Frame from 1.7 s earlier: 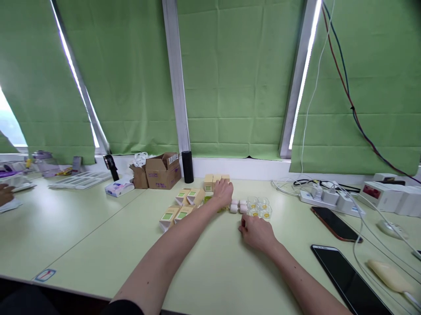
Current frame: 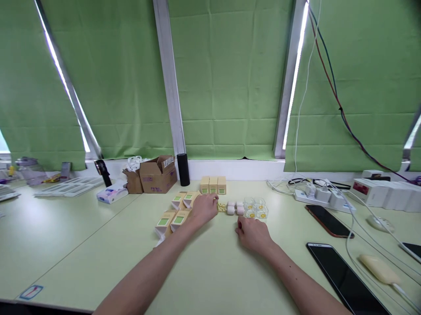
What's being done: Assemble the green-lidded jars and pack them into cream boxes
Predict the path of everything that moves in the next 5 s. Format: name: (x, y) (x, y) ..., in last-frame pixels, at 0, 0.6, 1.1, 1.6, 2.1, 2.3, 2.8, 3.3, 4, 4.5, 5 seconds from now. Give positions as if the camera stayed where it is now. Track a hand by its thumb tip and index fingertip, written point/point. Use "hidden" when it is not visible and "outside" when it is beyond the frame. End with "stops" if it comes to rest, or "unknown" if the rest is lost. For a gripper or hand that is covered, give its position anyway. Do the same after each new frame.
green square lid: (214, 210) (214, 210) (214, 213) (217, 220) (229, 218) (229, 217) (229, 214) (231, 216) (228, 219) (212, 201) (210, 201)
left hand: (215, 201)/(218, 201) (209, 218)/(212, 218) (210, 221)/(212, 222) (211, 221)/(213, 226) (222, 220)/(226, 220) (214, 211)/(221, 203) (220, 220)/(227, 209) (222, 219)/(230, 206) (224, 226)/(233, 209) (213, 207)/(212, 194) (210, 203)/(209, 193)
right hand: (241, 230)/(242, 230) (240, 229)/(240, 230) (238, 229)/(239, 229) (237, 229)/(237, 227) (233, 226)/(230, 211) (234, 225)/(231, 211) (231, 219)/(233, 208) (235, 208)/(234, 212) (234, 208)/(230, 213) (232, 220)/(226, 220) (223, 218)/(222, 218)

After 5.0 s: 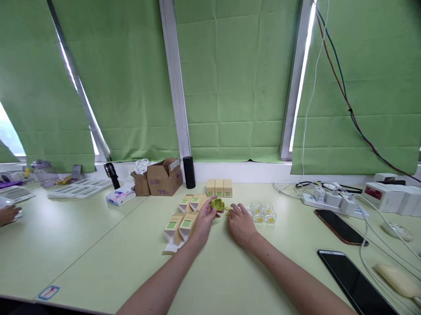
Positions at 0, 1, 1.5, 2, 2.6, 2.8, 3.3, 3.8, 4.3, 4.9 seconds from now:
green square lid: (218, 205) (223, 209) (229, 212) (232, 215) (235, 218) stops
small yellow pin: hidden (235, 219) (244, 211) (241, 214) (237, 218) hidden hidden hidden hidden (230, 218)
left hand: (219, 207)/(217, 197) (224, 211)/(224, 202) (230, 215)/(230, 206) (233, 219)/(234, 209) (237, 224)/(238, 212) (238, 226)/(238, 212) (238, 228)/(239, 213) (238, 227)/(238, 213) (238, 225)/(232, 212) (234, 218)/(231, 221)
right hand: (231, 221)/(229, 222) (241, 219)/(234, 218) (247, 208)/(245, 215) (242, 215)/(242, 214) (243, 219)/(238, 220) (242, 219)/(238, 220) (240, 220)/(237, 223) (240, 221)/(236, 223) (239, 226)/(233, 210) (240, 225)/(234, 211)

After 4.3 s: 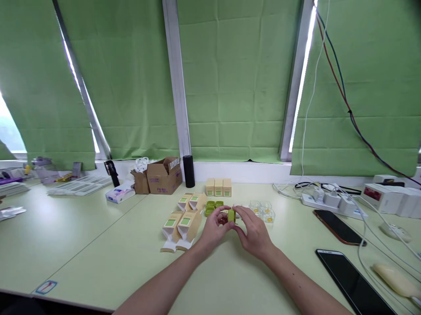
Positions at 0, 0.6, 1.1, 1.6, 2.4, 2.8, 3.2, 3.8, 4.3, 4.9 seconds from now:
left hand: (236, 223)/(231, 210) (232, 216)/(229, 218) (231, 216)/(228, 220) (231, 216)/(227, 220) (230, 215)/(227, 218) (227, 218)/(225, 206) (230, 224)/(233, 208) stops
right hand: (237, 224)/(232, 208) (238, 223)/(232, 209) (238, 223)/(233, 210) (237, 223)/(233, 210) (239, 222)/(234, 209) (241, 221)/(235, 206) (240, 223)/(231, 217) (240, 223)/(230, 216) (240, 222)/(229, 215) (240, 222)/(231, 219)

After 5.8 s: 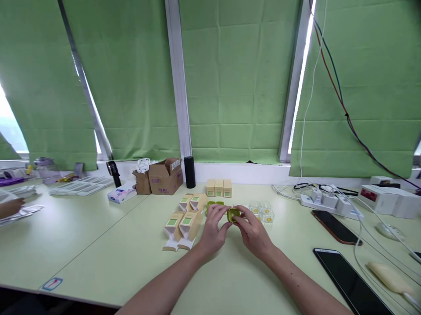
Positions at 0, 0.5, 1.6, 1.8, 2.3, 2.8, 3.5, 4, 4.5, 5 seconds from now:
green square lid: (233, 215) (234, 214) (235, 214) (236, 214) (234, 216) (226, 209) stops
left hand: (230, 221)/(232, 209) (232, 219)/(232, 207) (231, 217)/(230, 222) (230, 218)/(228, 214) (234, 223)/(235, 210) (228, 214)/(225, 203) stops
right hand: (240, 221)/(230, 217) (240, 224)/(237, 209) (238, 219)/(237, 207) (239, 219)/(236, 208) (241, 215)/(238, 207) (252, 215)/(246, 209) (251, 217)/(245, 216) (247, 207)/(244, 206) (244, 212)/(245, 205) (240, 216)/(238, 208)

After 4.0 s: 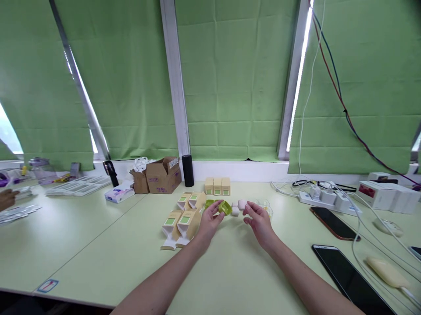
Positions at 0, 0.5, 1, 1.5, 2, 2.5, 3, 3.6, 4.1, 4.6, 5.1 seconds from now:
green square lid: (224, 208) (225, 208) (225, 209) (227, 210) (230, 213) (231, 214) (230, 212) stops
white cylindrical insert: (242, 205) (242, 207) (239, 209) (236, 209) (236, 213) (236, 213) (236, 213) (233, 212) (232, 213) stops
left hand: (227, 212)/(224, 201) (226, 212)/(224, 202) (227, 210)/(225, 203) (229, 211)/(227, 205) (232, 215)/(230, 207) (235, 220)/(230, 212) (232, 219)/(228, 204) (229, 219)/(228, 201) (229, 217)/(227, 198) (230, 214)/(231, 202) (233, 213)/(233, 204)
right hand: (245, 205)/(242, 204) (242, 210)/(243, 203) (238, 214)/(236, 206) (238, 209)/(236, 208) (236, 211)/(233, 214) (234, 212)/(232, 216) (235, 213)/(232, 209) (233, 215)/(233, 213) (232, 217)/(232, 216) (231, 217)/(233, 220) (233, 220)/(229, 211)

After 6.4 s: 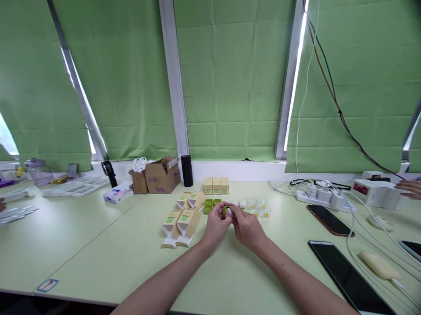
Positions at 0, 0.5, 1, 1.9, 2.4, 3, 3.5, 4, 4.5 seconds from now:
green square lid: (225, 212) (226, 212) (226, 212) (227, 211) (230, 209) (233, 210) (224, 204) (220, 202) (219, 202)
white cylindrical insert: (230, 213) (232, 215) (231, 214) (230, 212) (234, 206) (238, 209) (231, 207) (224, 205) (224, 205)
clear jar with yellow center: hidden hidden hidden hidden hidden hidden hidden (252, 210) (234, 223)
left hand: (233, 212)/(230, 205) (235, 216)/(233, 205) (234, 213)/(232, 207) (232, 211)/(231, 205) (230, 210)/(227, 203) (228, 219)/(234, 204) (225, 209)/(222, 200) (222, 204)/(220, 201) (221, 204)/(220, 205)
right hand: (235, 217)/(227, 207) (235, 218)/(229, 208) (233, 218)/(228, 209) (233, 220)/(229, 205) (235, 212)/(235, 204) (240, 206)/(235, 211) (252, 205)/(248, 204) (259, 212)/(255, 212) (243, 228)/(238, 227)

